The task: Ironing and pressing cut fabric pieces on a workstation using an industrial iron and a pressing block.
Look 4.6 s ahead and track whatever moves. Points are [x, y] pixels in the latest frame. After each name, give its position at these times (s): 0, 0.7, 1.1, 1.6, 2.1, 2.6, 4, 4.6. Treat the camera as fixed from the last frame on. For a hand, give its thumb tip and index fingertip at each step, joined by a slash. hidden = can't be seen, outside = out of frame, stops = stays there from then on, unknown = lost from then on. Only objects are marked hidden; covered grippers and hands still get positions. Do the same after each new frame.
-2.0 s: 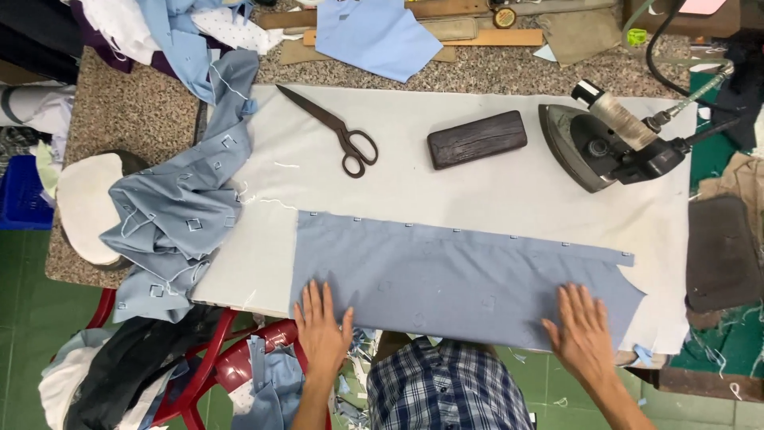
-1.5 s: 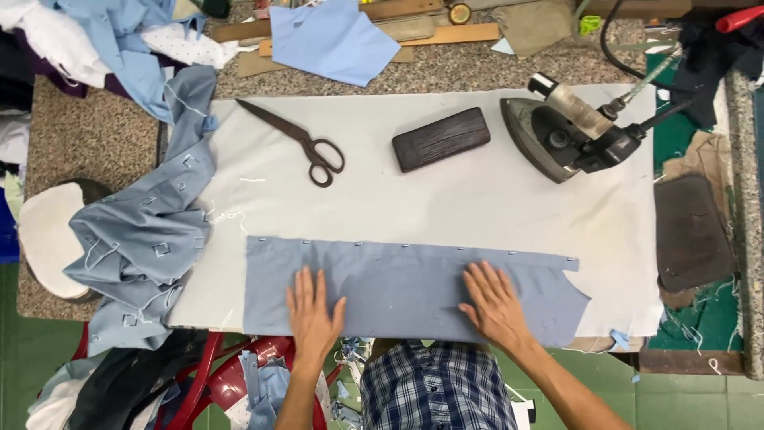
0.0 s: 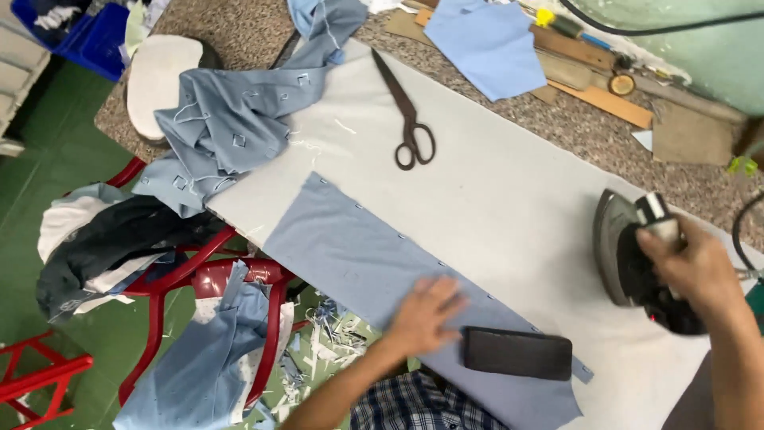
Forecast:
industrial steam iron: [645, 260] [417, 262] [376, 221] [372, 219] [375, 228] [381, 241] [319, 187] [320, 191]
dark rectangular pressing block: [517, 354] [517, 354] [517, 354] [517, 354] [517, 354] [517, 354] [469, 333] [418, 263]
left hand: [461, 330]/[470, 296] [332, 227]/[328, 196] [306, 179]/[303, 151] [217, 142]/[226, 136] [264, 266]/[275, 263] [318, 207]/[313, 182] [426, 331]/[436, 320] [403, 269]/[419, 255]
right hand: [644, 235]/[657, 224] [380, 269]/[403, 243] [339, 219]/[363, 206] [335, 214]/[361, 205] [342, 220]/[359, 203] [343, 239]/[369, 226] [280, 174]/[305, 165] [281, 185]/[305, 172]

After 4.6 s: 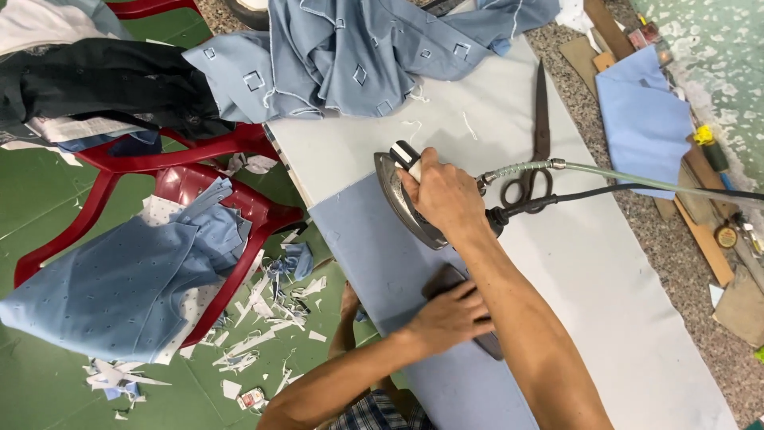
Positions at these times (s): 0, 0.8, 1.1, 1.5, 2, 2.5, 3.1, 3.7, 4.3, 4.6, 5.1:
industrial steam iron: [427, 197] [397, 149] [393, 145] [398, 148] [473, 256] [527, 337] [557, 415] outside outside outside outside
dark rectangular pressing block: [466, 311] [454, 277] [454, 278] [368, 276] [380, 175] [385, 180] stops
left hand: [469, 322]/[502, 322] [454, 301]/[482, 284] [448, 291]/[479, 280] [373, 301]/[371, 258] [402, 195]/[400, 160] [491, 422]/[489, 411] outside outside outside outside outside
right hand: [400, 172]/[432, 172] [369, 128]/[397, 125] [364, 121]/[395, 116] [368, 120]/[397, 116] [444, 239]/[464, 242] [500, 320]/[515, 318] [535, 394]/[552, 386] outside outside outside outside

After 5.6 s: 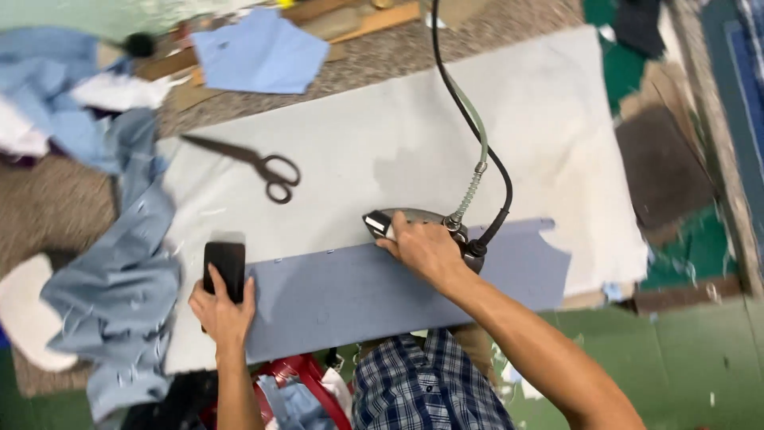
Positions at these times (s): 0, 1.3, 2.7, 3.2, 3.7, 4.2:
blue patterned shirt front panel: [394, 290] [394, 290] [394, 290] [394, 290] [396, 287] [382, 305]
industrial steam iron: [420, 236] [550, 201] [512, 159] [491, 103] [495, 88] [495, 88]
dark rectangular pressing block: [223, 281] [460, 243] [275, 162] [273, 118] stops
large dark tailor's scissors: [248, 158] [248, 158] [225, 131] [210, 132] stops
left hand: [250, 280]/[215, 265] [471, 265]/[480, 236] [288, 179]/[281, 146] [313, 182]/[309, 164] [271, 277]/[259, 255] [235, 346]/[231, 339]
right hand: [383, 242]/[404, 233] [541, 170]/[565, 173] [484, 144]/[512, 131] [468, 87]/[486, 60] [477, 235]/[475, 212] [495, 259]/[497, 238]

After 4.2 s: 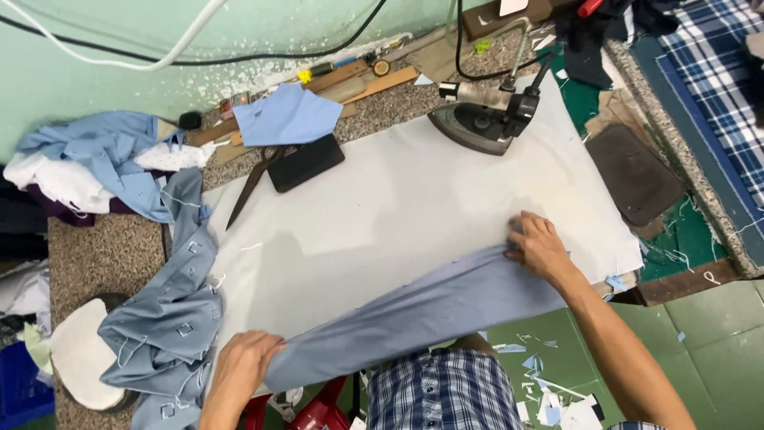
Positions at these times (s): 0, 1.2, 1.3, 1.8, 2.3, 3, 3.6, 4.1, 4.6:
blue patterned shirt front panel: [412, 313] [382, 237] [386, 246] [387, 250] [377, 248] stops
industrial steam iron: [483, 119] [483, 119] [483, 119] [483, 119] [484, 113] [483, 157] [327, 277] [429, 243] [455, 210]
left hand: [288, 346]/[282, 342] [280, 333]/[257, 311] [282, 338]/[259, 318] [292, 320]/[273, 312] [419, 274]/[392, 253] [351, 286]/[322, 267] [265, 266]/[252, 242] [305, 258]/[289, 234] [317, 175]/[305, 150]
right hand: [508, 255]/[507, 237] [501, 258]/[506, 233] [504, 267]/[510, 243] [513, 240]/[520, 224] [514, 118]/[499, 90] [457, 138]/[486, 133] [281, 286]/[305, 266] [388, 222]/[413, 225] [422, 185]/[442, 182]

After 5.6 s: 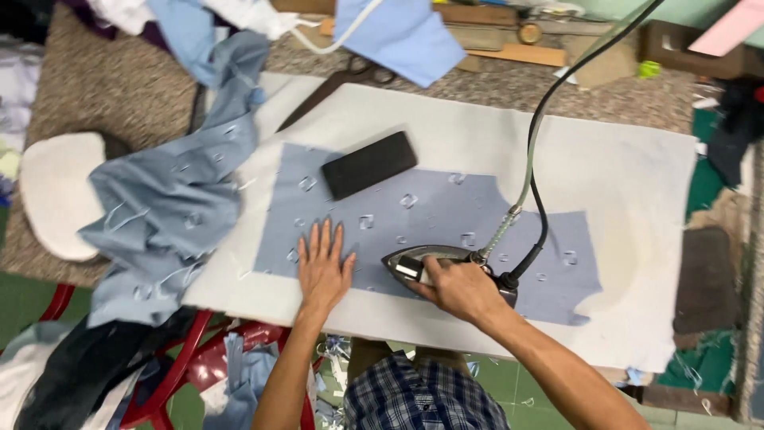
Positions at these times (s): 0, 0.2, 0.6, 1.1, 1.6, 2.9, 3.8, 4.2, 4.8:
industrial steam iron: [448, 275] [381, 279] [308, 282] [245, 271] [290, 282] [601, 242] [339, 192] [502, 231] [643, 235]
dark rectangular pressing block: [369, 165] [369, 165] [369, 165] [369, 165] [369, 165] [399, 268] [276, 248] [327, 233] [434, 267]
left hand: [351, 253]/[337, 226] [274, 261]/[256, 240] [247, 286]/[238, 265] [246, 296]/[217, 276] [266, 298]/[237, 271] [407, 285]/[414, 254] [292, 259]/[266, 239] [341, 252]/[337, 220] [447, 286]/[461, 254]
right hand: [414, 286]/[428, 267] [352, 293]/[365, 271] [288, 295]/[297, 262] [231, 285]/[252, 263] [260, 296]/[279, 275] [601, 252]/[614, 210] [303, 178]/[328, 178] [486, 202]/[507, 212] [624, 212]/[647, 205]

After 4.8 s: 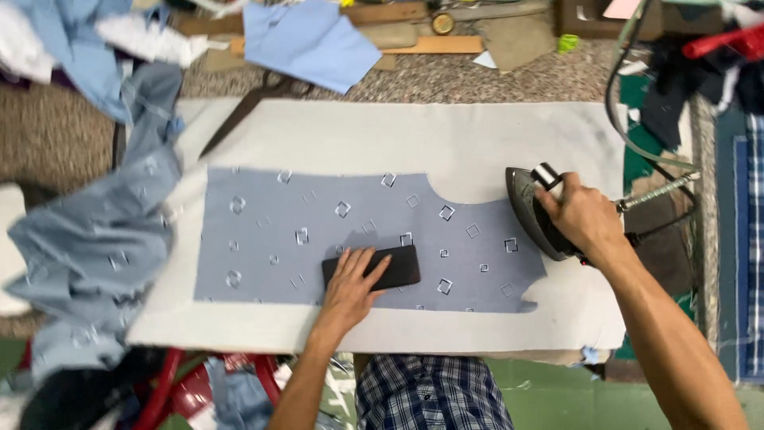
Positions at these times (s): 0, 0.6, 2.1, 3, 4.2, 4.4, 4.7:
industrial steam iron: [555, 215] [379, 290] [527, 305] [543, 262] [586, 235] [592, 236] [500, 230]
dark rectangular pressing block: [372, 270] [280, 289] [330, 279] [454, 287] [489, 280] [436, 234] [295, 214]
left hand: [381, 289]/[388, 256] [286, 314]/[291, 270] [335, 302]/[349, 267] [464, 312]/[479, 286] [498, 301]/[517, 275] [452, 254]/[462, 224] [316, 223]/[303, 197]
right hand: [536, 193]/[563, 183] [357, 330]/[365, 303] [505, 329]/[511, 303] [534, 235]/[557, 250] [572, 251]/[620, 215] [583, 207]/[603, 196] [473, 221]/[492, 208]

